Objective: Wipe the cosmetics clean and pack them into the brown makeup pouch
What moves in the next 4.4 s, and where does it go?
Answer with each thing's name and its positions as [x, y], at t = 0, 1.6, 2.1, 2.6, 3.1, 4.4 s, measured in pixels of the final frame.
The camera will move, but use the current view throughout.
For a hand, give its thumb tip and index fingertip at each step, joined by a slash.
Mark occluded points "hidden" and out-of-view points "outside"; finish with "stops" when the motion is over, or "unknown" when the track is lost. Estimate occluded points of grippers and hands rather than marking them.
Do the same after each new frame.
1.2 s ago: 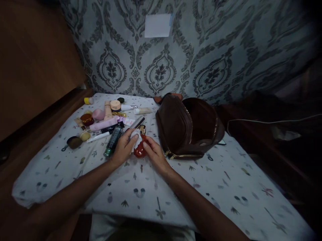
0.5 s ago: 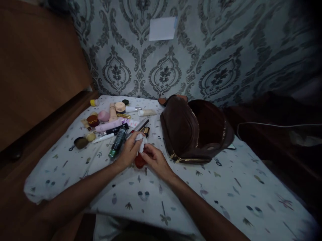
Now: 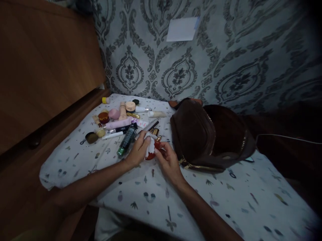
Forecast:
white wipe: [150, 144] [152, 148] hidden hidden [160, 138] [156, 139]
pink tube with silver cap: [117, 124] [113, 126] [153, 121] [155, 145] [159, 148] [157, 149]
left hand: [151, 137]/[154, 136] [154, 153]/[160, 141] [150, 150]/[154, 145] [149, 141]/[154, 138] [163, 147]/[164, 130] [162, 145]/[162, 127]
right hand: [155, 149]/[155, 147] [114, 128]/[112, 125] [159, 110]/[158, 112] [163, 136]/[160, 135] [162, 138]/[156, 132] [164, 135]/[158, 130]

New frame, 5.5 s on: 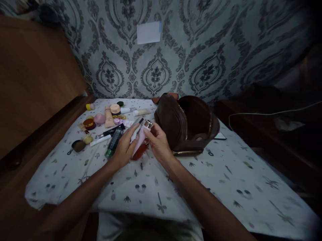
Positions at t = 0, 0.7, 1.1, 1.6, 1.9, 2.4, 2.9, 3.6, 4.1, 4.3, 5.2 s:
white wipe: [135, 136] [137, 144] [135, 148] [141, 141] [140, 143] [137, 147] stops
pink tube with silver cap: [141, 137] [144, 129] [145, 134] [150, 128] [154, 131] [213, 92] [201, 103] [191, 110] [191, 110] [190, 110] [191, 89]
left hand: [138, 136]/[141, 124] [138, 138]/[140, 131] [136, 135]/[138, 134] [136, 139]/[139, 125] [134, 140]/[136, 131] [141, 143]/[140, 143] [142, 142]/[141, 142] [141, 142]/[140, 142] [141, 143]/[141, 142] [142, 142]/[141, 143] [144, 143]/[142, 143]
right hand: [144, 128]/[146, 124] [156, 121]/[156, 118] [157, 120]/[154, 115] [158, 121]/[161, 121] [165, 119]/[168, 120] [238, 68]/[232, 70] [204, 92]/[204, 90] [191, 105]/[188, 100] [192, 103]/[190, 100] [193, 104]/[190, 101] [200, 87]/[200, 82]

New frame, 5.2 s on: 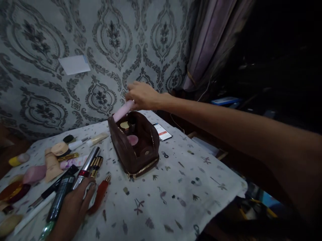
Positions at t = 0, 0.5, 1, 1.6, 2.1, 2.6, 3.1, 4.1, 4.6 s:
pink tube with silver cap: [124, 110] [133, 120] [128, 100] hidden hidden [141, 110] [136, 110] [135, 126] hidden
right hand: [130, 108]/[130, 103] [140, 119]/[139, 115] [138, 105]/[143, 109] [137, 102]/[134, 106] unknown

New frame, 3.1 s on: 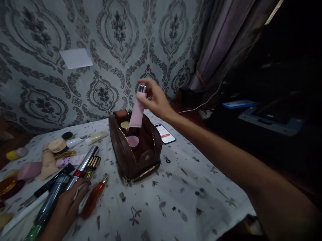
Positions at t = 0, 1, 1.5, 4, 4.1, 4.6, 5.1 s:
white wipe: [81, 195] [82, 196] [82, 195] [82, 196] [81, 198] [81, 199] [89, 196]
pink tube with silver cap: [138, 110] [136, 127] hidden [134, 123] stops
left hand: [87, 186]/[92, 185] [87, 185]/[90, 184] [87, 185]/[91, 184] [87, 185]/[91, 187] [86, 186]/[90, 187] [82, 190]/[87, 191] [90, 193]/[91, 186]
right hand: [141, 93]/[139, 81] [133, 118]/[132, 115] unknown

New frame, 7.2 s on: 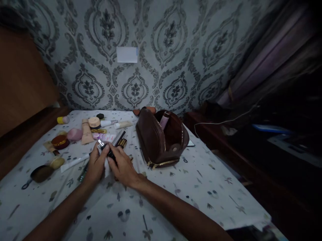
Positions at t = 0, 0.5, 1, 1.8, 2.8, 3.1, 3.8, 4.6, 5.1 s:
white wipe: [106, 167] hidden hidden [111, 159] [108, 154] [91, 147] [100, 156] [112, 167] [115, 156]
black cosmetic stick with silver end: [107, 150] [104, 151] [108, 142] [101, 146] stops
cream tube with white cap: hidden hidden hidden [123, 122] [121, 114] [109, 142] [106, 154] [120, 154] [125, 148]
right hand: [108, 158]/[106, 144] [110, 162]/[107, 152] [115, 152]/[108, 141] [121, 124]/[119, 119] [118, 120]/[120, 119] [103, 150]/[105, 146] [107, 163]/[109, 160] [124, 146]/[121, 143] [127, 144]/[130, 136]

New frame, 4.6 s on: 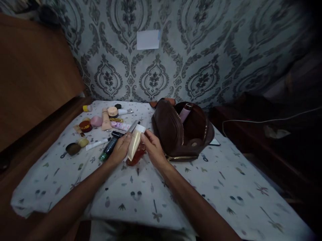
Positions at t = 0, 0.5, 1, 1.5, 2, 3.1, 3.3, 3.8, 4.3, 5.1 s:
white wipe: [127, 153] [130, 143] [129, 150] [124, 135] [131, 147] [133, 144] [138, 137] [133, 141] [137, 141] [138, 142]
cream tube with white cap: [135, 143] [139, 138] [138, 137] [136, 140] [136, 141] [140, 143] [148, 135] [178, 116] [194, 117] [188, 120]
left hand: [132, 133]/[137, 141] [140, 147]/[139, 132] [133, 136]/[136, 134] [124, 131]/[129, 129] [138, 146]/[140, 129] [134, 146]/[141, 135] [137, 152]/[147, 143] [130, 148]/[135, 153] [132, 151]/[138, 154] [135, 151]/[141, 155]
right hand: [140, 134]/[137, 132] [142, 133]/[146, 126] [148, 129]/[147, 127] [144, 132]/[145, 131] [134, 139]/[140, 137] [145, 131]/[145, 133] [146, 129]/[149, 133] [191, 107]/[192, 108] [193, 113]/[196, 109] [186, 119]/[191, 113]

